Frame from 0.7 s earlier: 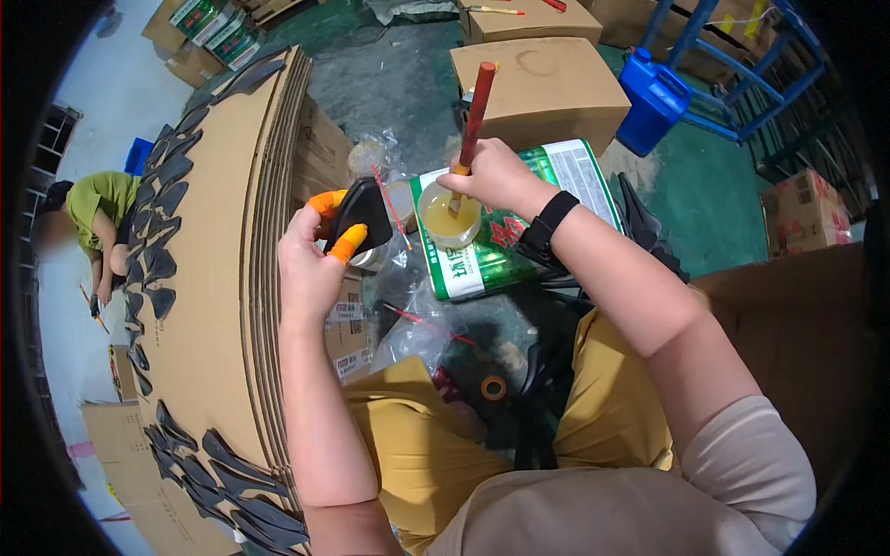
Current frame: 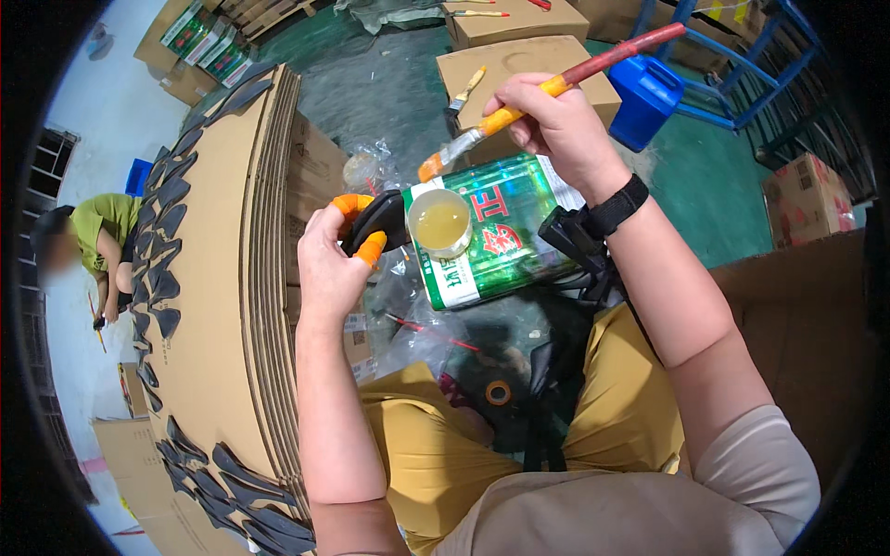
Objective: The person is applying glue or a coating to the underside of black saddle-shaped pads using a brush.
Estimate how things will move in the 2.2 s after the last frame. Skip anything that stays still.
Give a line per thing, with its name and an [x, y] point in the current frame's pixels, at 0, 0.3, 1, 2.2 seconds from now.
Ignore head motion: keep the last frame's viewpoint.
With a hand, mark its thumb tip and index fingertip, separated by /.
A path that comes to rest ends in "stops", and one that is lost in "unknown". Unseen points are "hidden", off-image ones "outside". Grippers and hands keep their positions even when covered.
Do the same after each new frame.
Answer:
red and yellow handled brush: [545, 92] [547, 94] [477, 143] [555, 100]
black saddle-shaped pad: [380, 222] [388, 217] [361, 231] [391, 225]
left hand: [373, 244]/[366, 206] [383, 239]/[377, 203] [361, 235]/[345, 200] [377, 229]/[370, 188]
right hand: [504, 91]/[491, 112] [487, 102]/[481, 125] [441, 187]/[451, 187] [495, 89]/[481, 120]

